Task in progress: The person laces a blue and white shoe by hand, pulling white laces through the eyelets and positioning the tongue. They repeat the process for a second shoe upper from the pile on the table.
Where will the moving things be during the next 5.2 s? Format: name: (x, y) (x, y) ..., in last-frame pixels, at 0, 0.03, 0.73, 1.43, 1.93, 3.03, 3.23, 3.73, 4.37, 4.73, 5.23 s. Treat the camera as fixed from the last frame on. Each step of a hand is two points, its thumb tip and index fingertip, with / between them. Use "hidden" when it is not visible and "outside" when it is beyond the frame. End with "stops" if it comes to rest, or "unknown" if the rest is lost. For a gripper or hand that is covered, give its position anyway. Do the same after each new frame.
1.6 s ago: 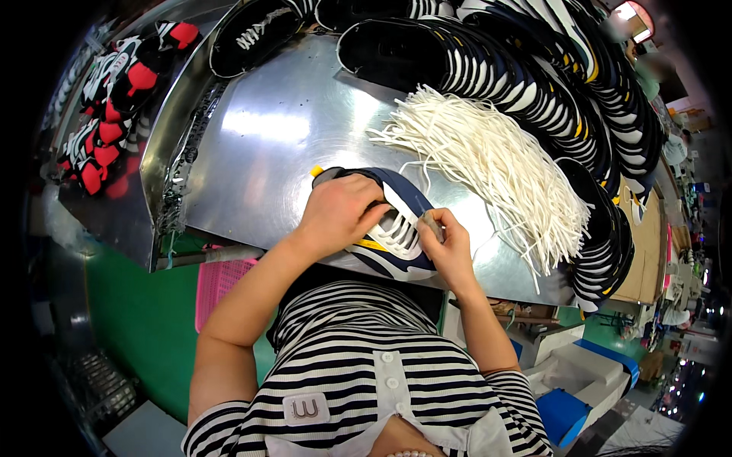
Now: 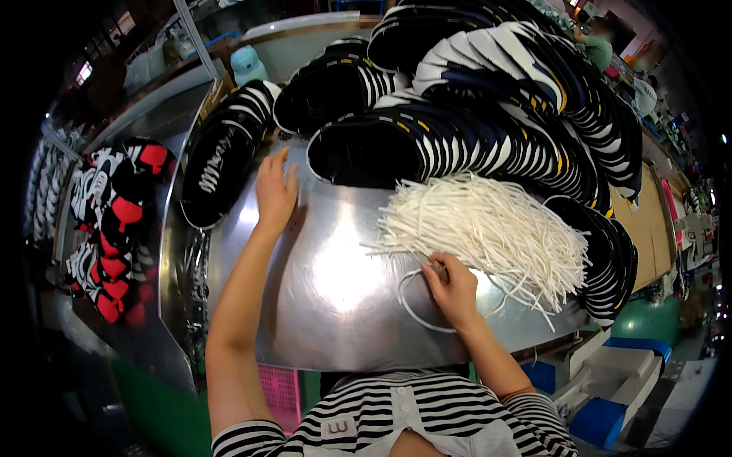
navy and white shoe upper: (366, 152) (366, 152) (365, 310) (380, 327) (346, 333) (367, 322) (365, 325) (368, 336) (354, 324) (348, 304) (347, 304)
white shoelace: (426, 258) (427, 261) (480, 270) (616, 372) (385, 334) (392, 342) (390, 346) (391, 352) (375, 345) (377, 327) (379, 308)
small lacing awl: (439, 271) (437, 272) (492, 268) (436, 298) (404, 313) (424, 338) (423, 337) (429, 321) (434, 303) (439, 273) (408, 349)
left hand: (292, 164)/(284, 149) (304, 165)/(294, 150) (412, 364)/(428, 348) (374, 330)/(369, 316) (353, 308)/(337, 334) (380, 321)/(380, 317) (386, 328)/(382, 315) (381, 341)/(384, 320) (353, 319)/(354, 313) (365, 335)/(357, 318) (356, 327)/(349, 314)
right hand: (426, 267)/(433, 258) (425, 269)/(433, 259) (481, 278)/(481, 254) (674, 408)/(677, 395) (387, 320)/(383, 316) (406, 344)/(411, 325) (409, 341)/(412, 328) (392, 331)/(396, 323) (402, 316)/(411, 296) (421, 277)/(428, 253) (390, 363)/(403, 360)

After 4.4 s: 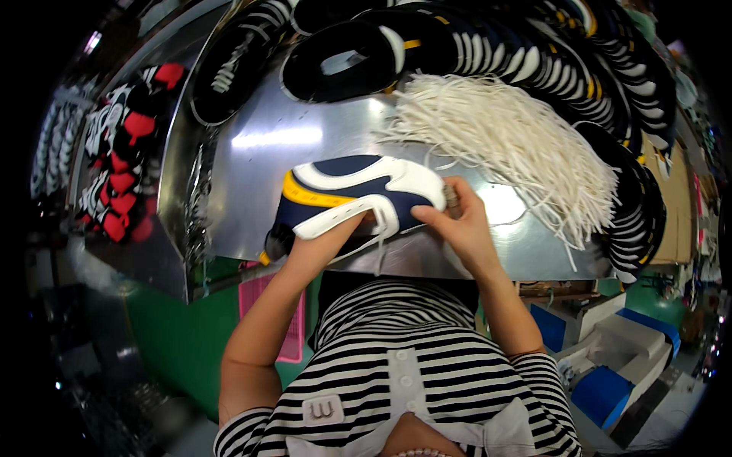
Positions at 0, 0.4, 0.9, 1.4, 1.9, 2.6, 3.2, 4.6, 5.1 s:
navy and white shoe upper: (357, 206) (356, 186) (349, 159) (356, 209) (354, 210) (346, 212) (360, 200) (344, 191) (357, 197)
white shoelace: (380, 242) (385, 221) (388, 199) (400, 232) (396, 228) (388, 216) (386, 187) (366, 261) (375, 253)
small lacing awl: (451, 200) (459, 170) (416, 251) (427, 225) (422, 184) (416, 176) (420, 231) (439, 189) (449, 197)
left hand: (358, 208)/(361, 203) (370, 229)/(363, 210) (357, 207)/(350, 189) (361, 239)/(360, 221) (357, 214)/(362, 205) (384, 222)/(373, 212) (390, 202)/(375, 207) (374, 210)/(366, 216) (370, 195)/(371, 197)
right hand: (413, 208)/(425, 191) (438, 170)/(448, 149) (394, 265)/(410, 265) (402, 234)/(418, 241) (401, 192)/(405, 202) (385, 178)/(393, 179) (409, 231)/(413, 227) (412, 199)/(429, 173) (422, 201)/(435, 184)

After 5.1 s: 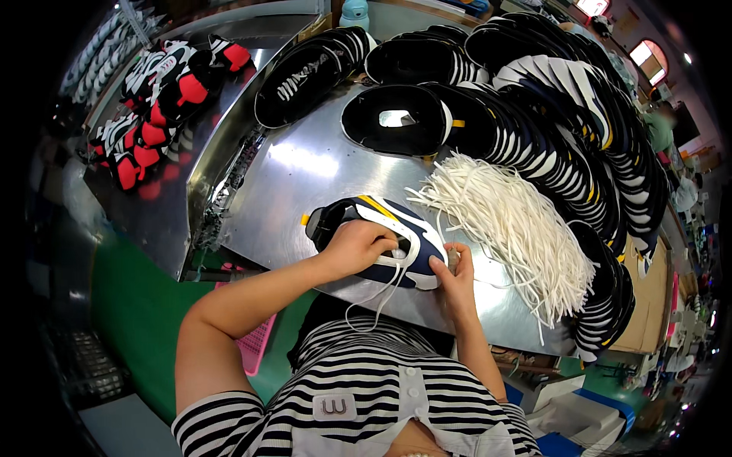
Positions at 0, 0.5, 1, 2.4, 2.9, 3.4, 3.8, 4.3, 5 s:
navy and white shoe upper: (377, 240) (395, 255) (400, 248) (383, 259) (390, 262) (383, 256) (391, 252) (388, 251) (391, 245)
white shoelace: (380, 291) (296, 227) (430, 282) (413, 274) (409, 275) (416, 268) (407, 261) (416, 263) (405, 254)
small lacing awl: (453, 260) (473, 276) (459, 277) (424, 270) (426, 260) (428, 249) (432, 250) (436, 250) (407, 270)
left hand: (391, 241)/(389, 243) (171, 196)/(170, 192) (426, 263)/(432, 256) (398, 261)/(392, 254) (393, 267)/(394, 261) (384, 260)/(383, 266) (394, 273)/(389, 272) (385, 274)/(383, 269) (393, 271)/(391, 259)
right hand: (431, 259)/(443, 247) (450, 267)/(459, 267) (449, 269)/(448, 265) (414, 268)/(426, 252) (414, 273)/(420, 273) (423, 255)/(425, 250) (417, 237)/(421, 230) (433, 254)/(434, 244) (404, 274)/(412, 265)

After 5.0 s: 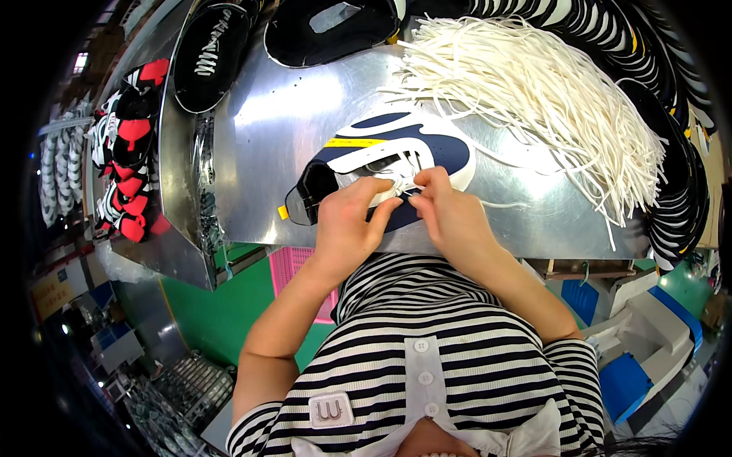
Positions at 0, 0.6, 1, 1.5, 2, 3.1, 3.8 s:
navy and white shoe upper: (383, 169) (384, 196) (391, 201) (373, 205) (393, 193) (389, 141) (397, 164)
white shoelace: (406, 174) (411, 222) (427, 204) (419, 219) (483, 224) (413, 160) (431, 169)
small lacing awl: (416, 192) (413, 204) (454, 144) (421, 176) hidden (477, 259) (466, 162)
left hand: (397, 201)/(389, 187) (398, 236)/(396, 231) (405, 240)/(390, 189) (389, 202)/(369, 174) (395, 206)/(386, 168) (397, 181)/(389, 170) (411, 190)/(415, 173)
right hand: (414, 199)/(421, 184) (414, 215)/(406, 200) (427, 155)/(424, 140) (412, 193)/(411, 174) (399, 197)/(405, 179) (451, 261)/(449, 246) (441, 163)/(447, 153)

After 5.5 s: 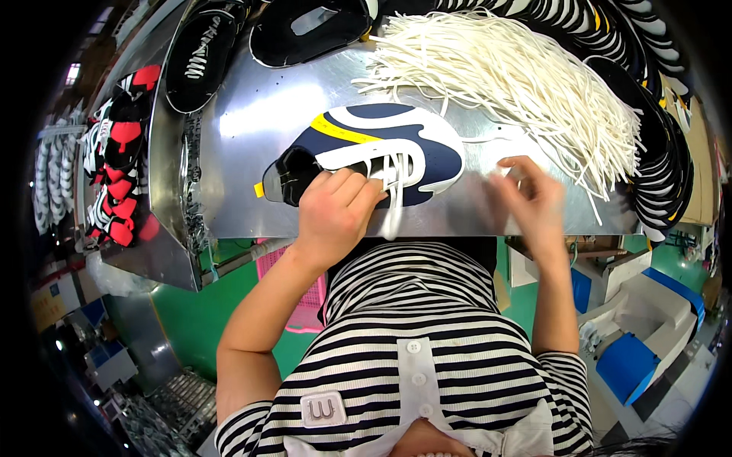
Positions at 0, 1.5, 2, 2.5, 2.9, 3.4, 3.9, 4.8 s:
navy and white shoe upper: (368, 157) (371, 168) (377, 170) (378, 174) (374, 180) (373, 179) (370, 180) (381, 175)
white shoelace: (396, 177) (395, 188) (404, 166) (411, 167) (400, 185) (403, 189) (402, 194) (393, 197)
small lacing awl: (514, 177) (411, 181) (485, 76) (467, 86) (423, 167) (423, 168) (416, 169) (417, 162)
left hand: (383, 194)/(381, 188) (392, 200)/(384, 181) (392, 201)/(382, 179) (386, 178)/(361, 131) (385, 170)/(369, 144) (388, 174)/(373, 148) (384, 175)/(371, 151) (379, 184)/(377, 158)
right hand: (472, 186)/(479, 175) (413, 189)/(399, 174) (439, 97)/(448, 90) (439, 96)/(436, 98) (398, 178)/(408, 154) (401, 178)/(416, 158) (397, 181)/(415, 159) (395, 177)/(399, 166)

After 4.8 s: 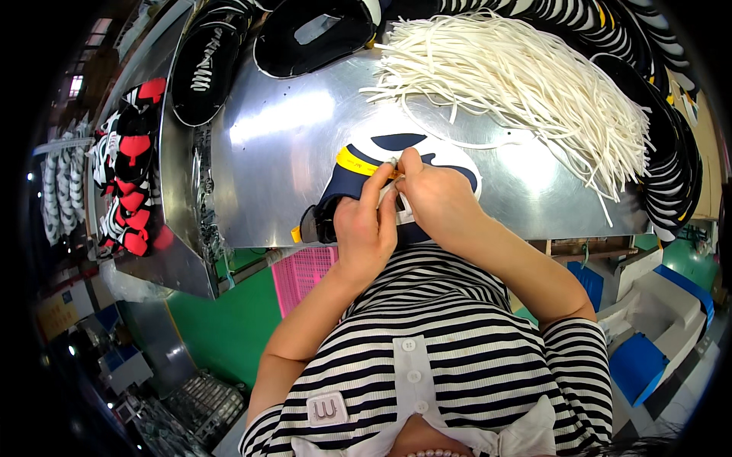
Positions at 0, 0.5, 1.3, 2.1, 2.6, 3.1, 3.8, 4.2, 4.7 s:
navy and white shoe upper: (391, 186) (382, 196) (388, 195) (400, 173) (391, 173) (395, 170) (396, 188) (392, 196) (381, 200)
white shoelace: (404, 208) (411, 203) (389, 203) (416, 177) (401, 170) (413, 170) (414, 185) (416, 199) (401, 195)
small lacing awl: (426, 172) (426, 168) (410, 209) (434, 212) (431, 171) (440, 205) (463, 198) (453, 163) (428, 179)
left hand: (389, 196)/(387, 170) (386, 197)/(363, 161) (389, 198)/(378, 170) (391, 219)/(384, 197) (401, 205)/(384, 192) (401, 203)/(387, 194) (395, 219)/(393, 198) (395, 252)/(380, 245) (385, 206)/(376, 211)
right hand: (405, 188)/(409, 177) (417, 171)/(416, 157) (407, 206)/(394, 194) (417, 211)/(423, 201) (404, 173)/(413, 161) (426, 208)/(433, 200) (447, 200)/(449, 188) (429, 163)/(436, 152) (410, 184)/(413, 173)

